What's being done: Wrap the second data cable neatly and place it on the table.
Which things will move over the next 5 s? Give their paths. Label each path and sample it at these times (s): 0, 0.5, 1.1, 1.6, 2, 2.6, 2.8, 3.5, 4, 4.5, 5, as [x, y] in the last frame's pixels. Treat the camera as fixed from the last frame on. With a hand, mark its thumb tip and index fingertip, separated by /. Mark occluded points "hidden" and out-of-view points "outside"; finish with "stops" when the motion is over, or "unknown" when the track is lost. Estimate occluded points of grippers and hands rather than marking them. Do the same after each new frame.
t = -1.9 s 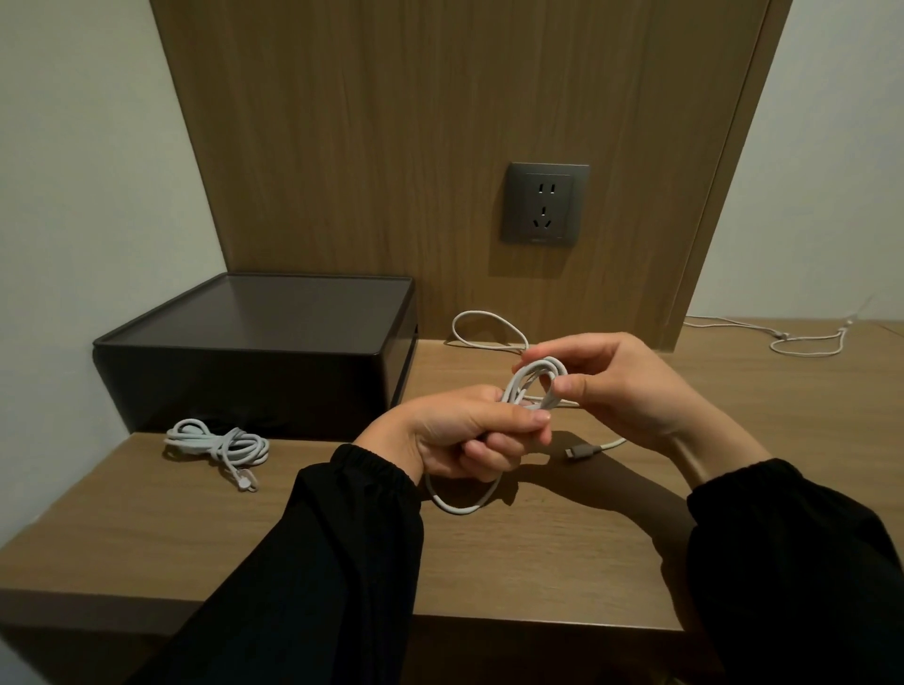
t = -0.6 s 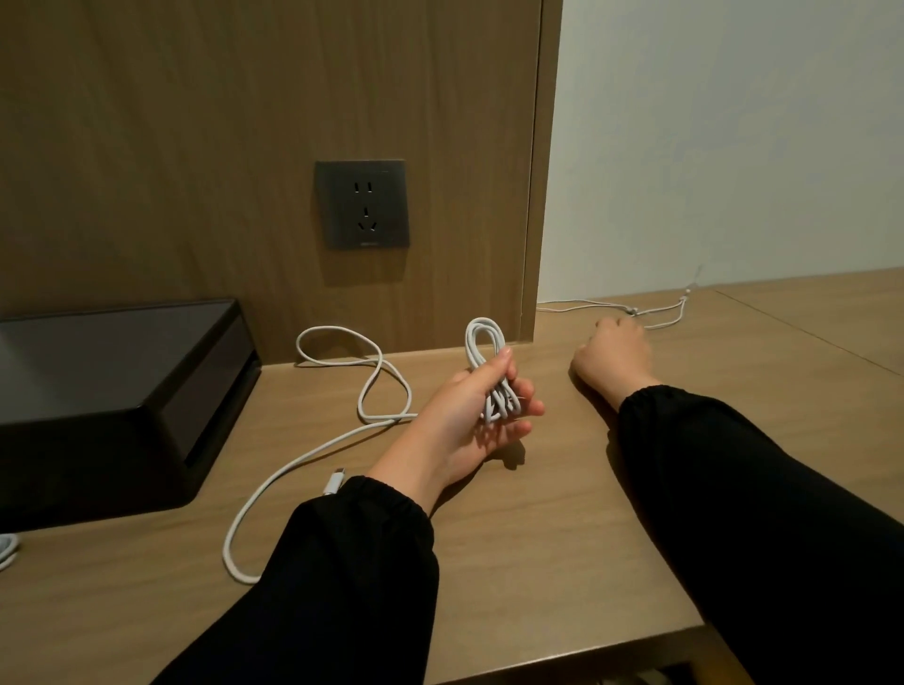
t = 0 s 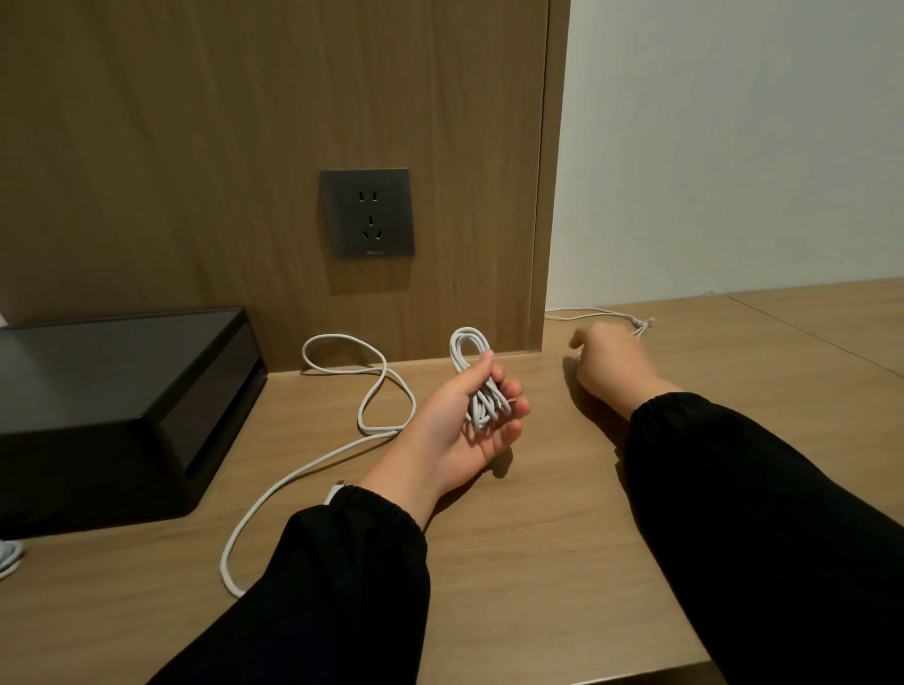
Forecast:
white data cable (second): [479, 379] [423, 385] [403, 430] [392, 401] [360, 377] [299, 367] [309, 370] [283, 370] [281, 370] [300, 371] [311, 364]
thin white tie cord: [643, 328] [574, 368] [494, 419] [466, 420] [438, 391] [431, 370] [445, 380] [428, 375] [424, 364] [433, 371] [432, 379]
left hand: [493, 352]/[507, 377] [449, 357]/[452, 387] [428, 453]/[405, 472] [417, 421]/[412, 437] [390, 393]/[389, 403] [345, 363]/[340, 384] [351, 370]/[345, 389] [316, 358]/[320, 382] [313, 354]/[324, 376] [330, 358]/[339, 381] [343, 358]/[350, 381]
right hand: [573, 356]/[572, 348] [571, 379]/[574, 373] [429, 368]/[415, 382] [411, 409]/[422, 418] [440, 420]/[431, 406] [466, 382]/[455, 391] [471, 391]/[471, 404] [451, 390]/[461, 415] [439, 392]/[453, 406] [480, 420]/[454, 409] [457, 397]/[438, 414]

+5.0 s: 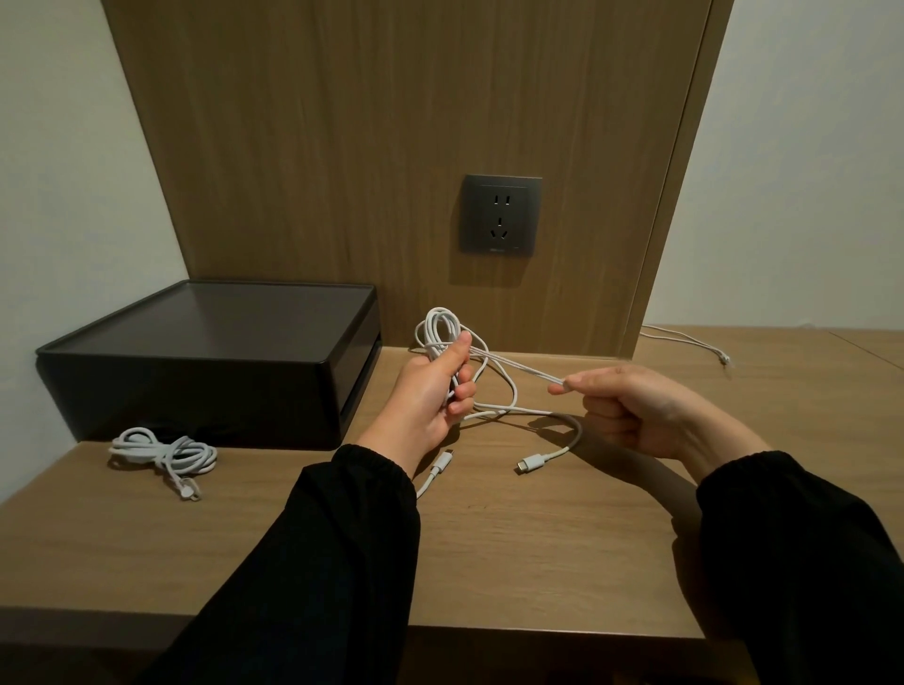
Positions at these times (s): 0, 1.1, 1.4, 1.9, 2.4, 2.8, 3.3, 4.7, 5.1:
white data cable (second): [444, 340] [477, 350] [484, 352] [485, 349] [486, 337] [452, 325] [458, 338] [482, 359] [478, 367]
thin white tie cord: [531, 370] [551, 389] [550, 379] [536, 375] [535, 373] [487, 359] [491, 369] [499, 371] [500, 380]
left hand: [470, 338]/[475, 359] [505, 349]/[503, 374] [512, 356]/[505, 380] [511, 347]/[507, 369] [501, 326]/[502, 355] [469, 315]/[473, 345] [473, 322]/[479, 357] [466, 326]/[490, 371] [467, 333]/[489, 377]
right hand: [567, 387]/[547, 399] [564, 405]/[547, 415] [576, 394]/[554, 393] [551, 379]/[547, 393] [546, 372]/[532, 370] [489, 359]/[484, 361] [496, 366]/[492, 377] [504, 375]/[495, 385] [504, 380]/[492, 397]

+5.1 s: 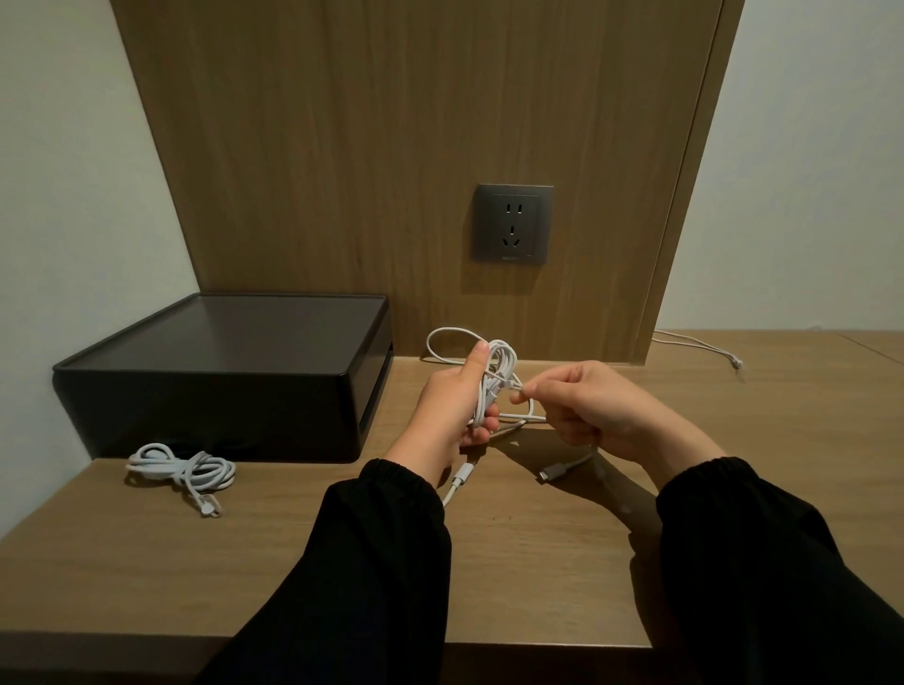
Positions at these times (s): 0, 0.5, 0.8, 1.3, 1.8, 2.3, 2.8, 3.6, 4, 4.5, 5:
white data cable (second): [494, 376] [498, 390] [513, 400] [518, 389] [513, 381] [518, 374] [487, 342] [506, 372] [515, 377] [408, 425] [285, 475]
thin white tie cord: [518, 388] [525, 366] [526, 361] [542, 357] [541, 362] [566, 325] [513, 373] [506, 383] [509, 377] [405, 425] [286, 475]
left hand: [483, 342]/[504, 385] [507, 392]/[497, 372] [505, 379]/[509, 372] [511, 383]/[518, 385] [512, 379]/[521, 383] [509, 384]/[508, 370] [472, 344]/[488, 350] [486, 350]/[499, 368] [487, 351]/[501, 376] [386, 399]/[389, 409] [264, 478]/[274, 444]
right hand: [522, 389]/[511, 406] [537, 354]/[523, 378] [540, 349]/[527, 377] [559, 341]/[576, 371] [556, 345]/[575, 375] [594, 312]/[590, 328] [525, 389]/[541, 416] [501, 395]/[500, 411] [529, 391]/[522, 401] [429, 422]/[418, 424] [310, 450]/[305, 436]

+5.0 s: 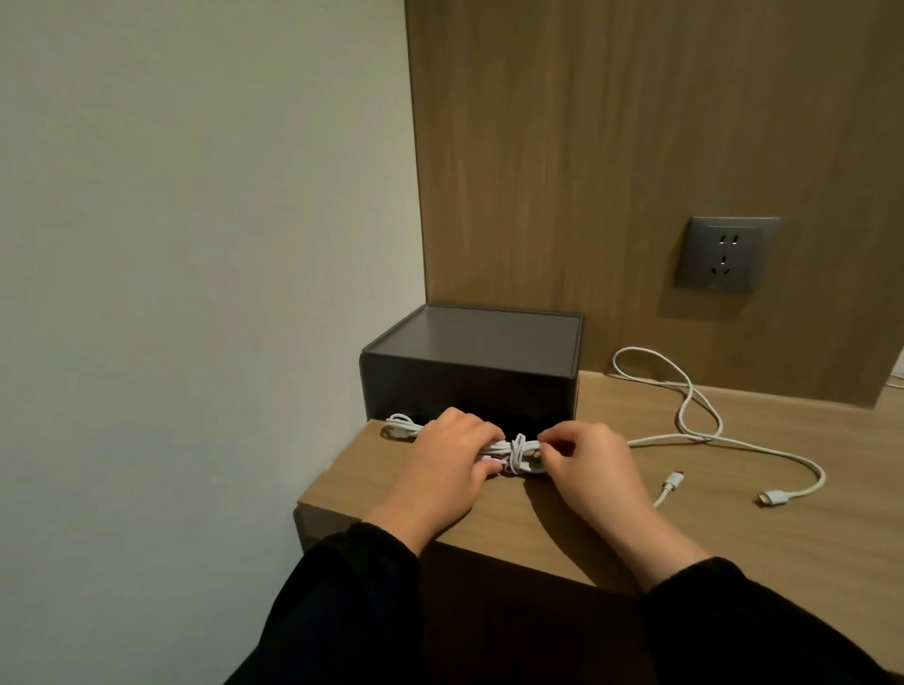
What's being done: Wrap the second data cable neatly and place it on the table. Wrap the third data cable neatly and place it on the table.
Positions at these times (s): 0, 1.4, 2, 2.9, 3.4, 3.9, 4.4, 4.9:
white data cable (second): [516, 453] [490, 442] stops
white data cable (third): [695, 421] [695, 421] [734, 371] [764, 389] [748, 444] [749, 444] [780, 374] [759, 378]
thin white tie cord: [517, 453] [492, 443] stops
left hand: [505, 452]/[509, 427] [688, 418]/[694, 400] [674, 355]/[679, 355] [694, 369]/[722, 395] [671, 373]/[688, 381] [673, 381]/[692, 393] [711, 362]/[728, 393] [684, 360]/[711, 365]
right hand: [541, 436]/[533, 425] [768, 444]/[771, 450] [785, 363]/[758, 351] [776, 388]/[772, 381] [754, 435]/[738, 421] [731, 435]/[721, 429] [786, 392]/[773, 387] [767, 391]/[750, 390]

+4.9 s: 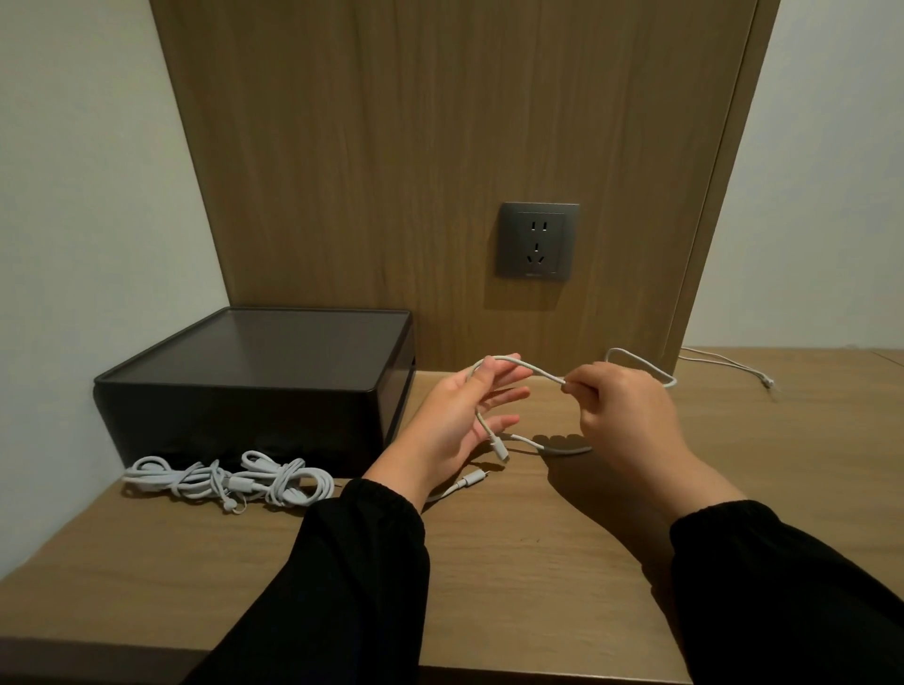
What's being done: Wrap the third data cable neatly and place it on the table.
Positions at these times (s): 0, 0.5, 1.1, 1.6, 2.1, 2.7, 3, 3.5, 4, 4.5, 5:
white data cable (third): [548, 376] [493, 416] [482, 433] [499, 447] [522, 428] [517, 405] [496, 384] [486, 381] [459, 408] [450, 428] [428, 396]
left hand: [493, 357]/[522, 359] [424, 352]/[459, 368] [443, 360]/[467, 370] [493, 382]/[513, 408] [552, 436]/[550, 446] [533, 400]/[550, 433] [511, 380]/[539, 402] [509, 368]/[534, 382] [455, 360]/[476, 385] [429, 361]/[455, 381] [430, 351]/[451, 377]
right hand: [574, 382]/[561, 382] [526, 423]/[514, 430] [525, 441]/[529, 445] [531, 409]/[555, 396] [543, 389]/[559, 381] [548, 377]/[546, 393] [576, 367]/[577, 359] [531, 414]/[520, 411] [535, 408]/[531, 408] [482, 460]/[500, 473] [507, 432]/[519, 437]

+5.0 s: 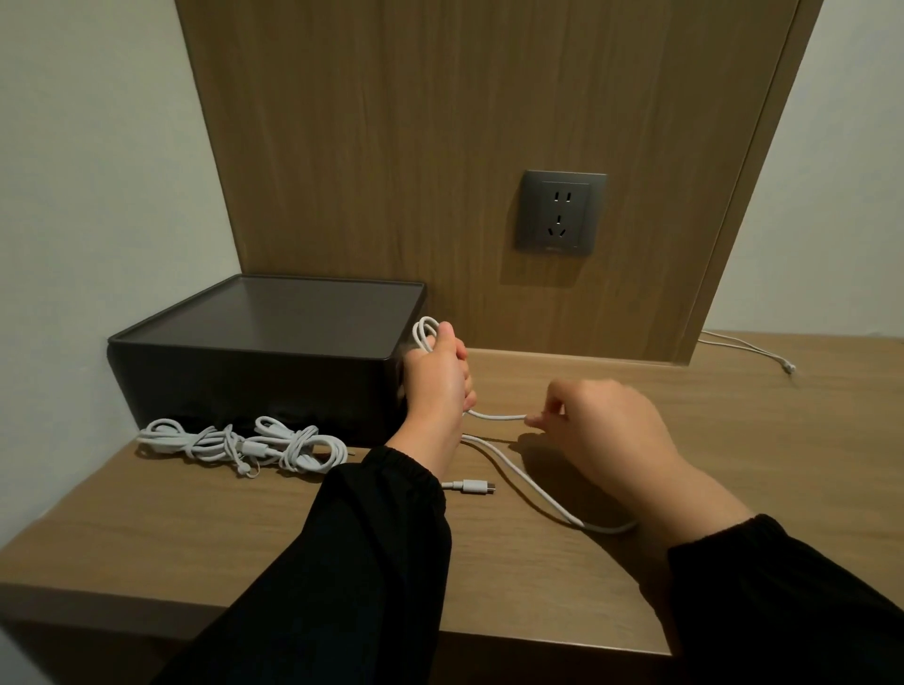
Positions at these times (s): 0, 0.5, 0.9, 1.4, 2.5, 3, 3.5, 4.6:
white data cable (third): [445, 367] [501, 407] [513, 412] [540, 406] [497, 356] [471, 372] [457, 387] [497, 408]
left hand: [446, 323]/[467, 350] [523, 358]/[527, 397] [555, 372]/[547, 415] [567, 419]/[571, 438] [531, 350]/[551, 359] [464, 320]/[479, 343] [463, 324]/[461, 354] [527, 365]/[521, 402]
right hand: [523, 407]/[535, 413] [541, 394]/[546, 388] [565, 375]/[562, 365] [561, 365]/[567, 373] [543, 389]/[542, 390] [559, 386]/[565, 401] [503, 443]/[511, 451] [565, 376]/[569, 366]

